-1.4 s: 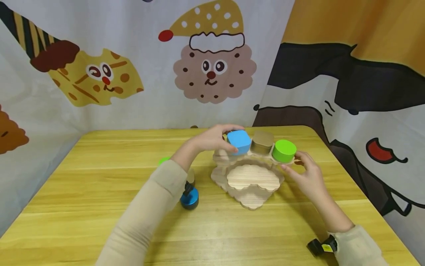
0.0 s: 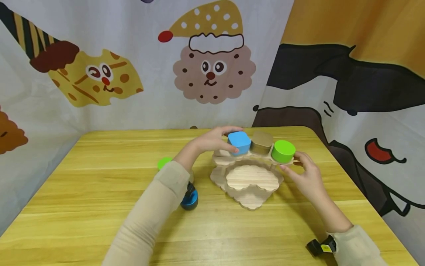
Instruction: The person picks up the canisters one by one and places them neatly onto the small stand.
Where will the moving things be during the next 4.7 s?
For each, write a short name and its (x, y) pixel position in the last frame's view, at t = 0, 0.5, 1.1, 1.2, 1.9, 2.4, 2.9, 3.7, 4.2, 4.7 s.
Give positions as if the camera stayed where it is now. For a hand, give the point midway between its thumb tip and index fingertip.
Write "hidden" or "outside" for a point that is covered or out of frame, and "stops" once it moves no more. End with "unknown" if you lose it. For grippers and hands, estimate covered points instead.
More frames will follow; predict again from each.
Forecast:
left hand: (243, 140) (235, 131) (214, 132) (209, 133) (172, 144) (158, 153) (162, 161) (167, 164) (167, 164) (169, 157)

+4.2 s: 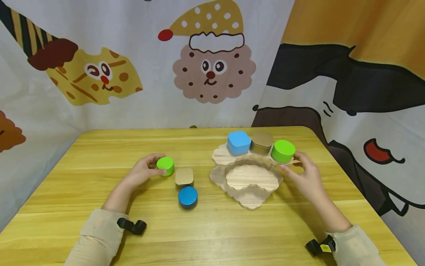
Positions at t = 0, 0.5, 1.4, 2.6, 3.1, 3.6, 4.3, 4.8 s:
green round canister: (165, 166) (168, 159) (186, 153) (219, 146) (222, 150) stops
left hand: (166, 163) (169, 156) (187, 150) (221, 142) (224, 146) (224, 146) (224, 145) (217, 141)

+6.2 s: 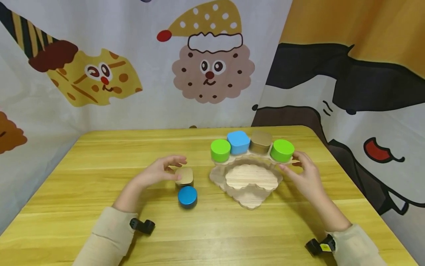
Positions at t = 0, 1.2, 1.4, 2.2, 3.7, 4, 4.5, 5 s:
gold square canister: (185, 177) (183, 177) (184, 175) (183, 164) (210, 175) (220, 179) (242, 181) (257, 180)
left hand: (185, 168) (184, 176) (183, 174) (183, 163) (210, 175) (221, 179) (243, 182) (258, 180)

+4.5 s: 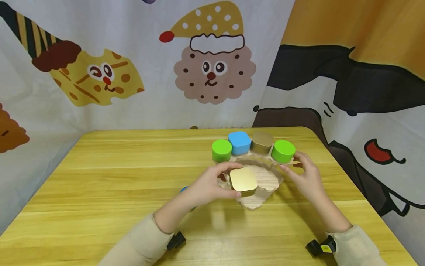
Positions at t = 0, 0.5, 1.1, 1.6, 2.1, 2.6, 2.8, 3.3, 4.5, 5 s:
gold square canister: (244, 181) (259, 180) (265, 177) (267, 175) stops
left hand: (244, 182) (259, 180) (265, 176) (268, 175) (270, 175) (271, 175) (271, 175) (266, 174) (215, 180) (198, 184)

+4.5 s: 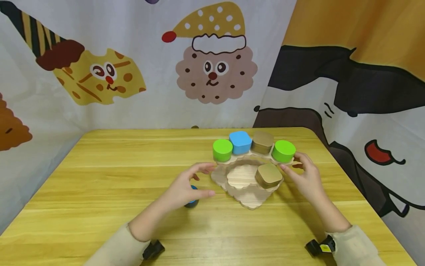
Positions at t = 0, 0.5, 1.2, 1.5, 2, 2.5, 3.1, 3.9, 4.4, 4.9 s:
dark blue round canister: (192, 199) (192, 199) (189, 196) (190, 196) (191, 194) (201, 192) (218, 187) (238, 184) (242, 179) (242, 179)
left hand: (216, 179) (199, 183) (191, 193) (191, 195) (194, 194) (204, 192) (220, 186) (242, 183) (246, 178) (246, 178)

